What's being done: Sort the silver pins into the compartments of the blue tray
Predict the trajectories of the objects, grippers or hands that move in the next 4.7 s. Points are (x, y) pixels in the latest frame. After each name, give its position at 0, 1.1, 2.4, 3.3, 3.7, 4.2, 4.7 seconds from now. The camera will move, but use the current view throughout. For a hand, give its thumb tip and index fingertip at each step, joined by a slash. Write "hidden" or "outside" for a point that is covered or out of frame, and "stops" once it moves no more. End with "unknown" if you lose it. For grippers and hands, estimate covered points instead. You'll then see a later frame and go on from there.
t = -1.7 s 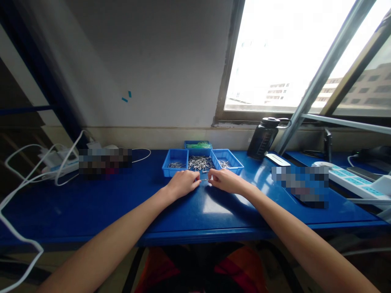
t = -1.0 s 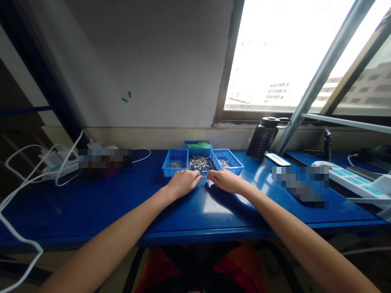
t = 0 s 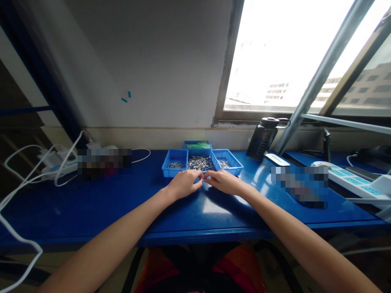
left hand: (203, 182)/(202, 181) (201, 179)/(198, 180) (201, 179)/(198, 180) (198, 182)/(195, 175) (200, 182)/(200, 173) (200, 183)/(197, 179) (197, 180)/(192, 179)
right hand: (206, 181)/(205, 180) (210, 177)/(209, 180) (210, 177)/(209, 181) (227, 159)/(228, 159) (211, 177)/(211, 174) (213, 177)/(215, 176) (211, 181)/(210, 182)

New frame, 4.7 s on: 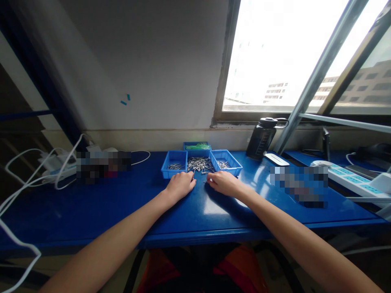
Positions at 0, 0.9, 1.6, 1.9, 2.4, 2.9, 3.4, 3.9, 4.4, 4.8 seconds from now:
left hand: (196, 181)/(192, 180) (199, 183)/(198, 177) (197, 183)/(195, 183) (198, 184)/(194, 184) (197, 183)/(193, 180) (196, 182)/(193, 181) (194, 181)/(193, 182) (196, 179)/(195, 181) (201, 181)/(203, 183) (202, 182)/(202, 182)
right hand: (211, 182)/(209, 183) (211, 182)/(207, 181) (208, 183)/(203, 178) (207, 184)/(202, 178) (206, 183)/(202, 172) (206, 183)/(203, 176) (204, 182)/(201, 174) (204, 181)/(202, 174) (210, 181)/(207, 182) (208, 181)/(208, 184)

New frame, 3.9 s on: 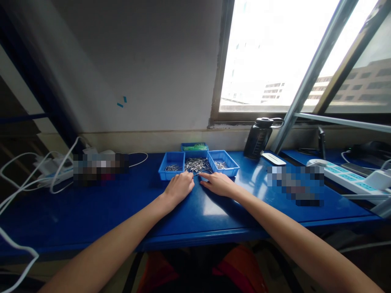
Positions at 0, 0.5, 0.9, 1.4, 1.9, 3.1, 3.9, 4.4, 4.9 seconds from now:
silver pin: (196, 175) (202, 181) (202, 182) (202, 181) (202, 183) (201, 179) (201, 181) (200, 183) (202, 178)
left hand: (193, 180)/(192, 182) (198, 181)/(200, 183) (199, 183)/(199, 182) (200, 179)/(200, 180) (200, 185)/(201, 183) (196, 180)/(195, 182) (198, 184)/(197, 181) (199, 184)/(197, 184) (200, 180)/(201, 181)
right hand: (201, 182)/(199, 174) (206, 181)/(204, 182) (205, 182)/(205, 184) (205, 182)/(205, 185) (204, 184)/(203, 186) (206, 179)/(207, 183) (203, 183)/(202, 182) stops

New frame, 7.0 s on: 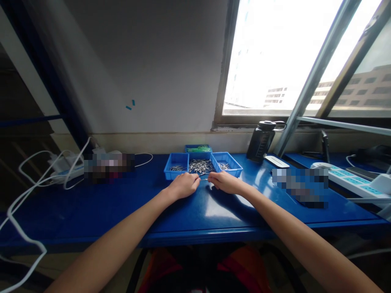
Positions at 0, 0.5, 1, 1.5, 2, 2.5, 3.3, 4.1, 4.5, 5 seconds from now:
silver pin: (204, 179) (205, 179) (203, 182) (205, 183) (205, 182) (204, 181) (203, 176) (215, 167) hidden hidden
left hand: (200, 180)/(196, 185) (205, 182)/(205, 182) (203, 183)/(201, 183) (203, 185)/(200, 186) (203, 185)/(201, 185) (201, 179)/(197, 183) (200, 178)/(197, 181) stops
right hand: (210, 180)/(210, 185) (207, 179)/(209, 186) (207, 184)/(205, 182) (208, 182)/(208, 186) (211, 180)/(209, 182) (210, 181)/(209, 184) (210, 179)/(209, 181) (217, 168)/(215, 169) (210, 179)/(207, 176) (208, 181)/(206, 177)

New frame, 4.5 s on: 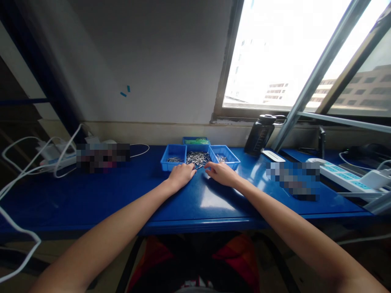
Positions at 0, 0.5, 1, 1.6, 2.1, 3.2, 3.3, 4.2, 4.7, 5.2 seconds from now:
left hand: (197, 172)/(193, 171) (195, 173)/(194, 171) (200, 177)/(195, 178) (201, 174)/(201, 174) (200, 177)/(201, 175) (203, 172)/(204, 171) (203, 174)/(205, 173) (198, 176)/(195, 180) (200, 174)/(200, 176) (202, 177)/(203, 176)
right hand: (208, 172)/(205, 169) (205, 173)/(203, 170) (204, 174)/(203, 174) (205, 172)/(203, 172) (203, 176)/(203, 176) (203, 174)/(206, 180) (202, 176)/(203, 180) stops

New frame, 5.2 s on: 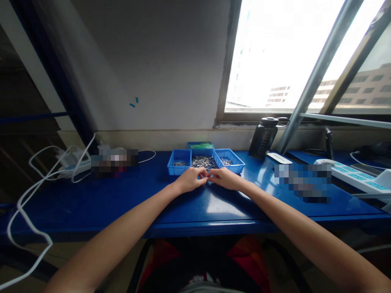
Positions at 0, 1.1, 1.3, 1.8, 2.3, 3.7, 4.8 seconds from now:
left hand: (207, 179)/(208, 178) (205, 175)/(204, 178) (207, 175)/(206, 177) (208, 177)/(207, 176) (206, 180)/(203, 180) (202, 177)/(200, 178) (202, 178)/(199, 179)

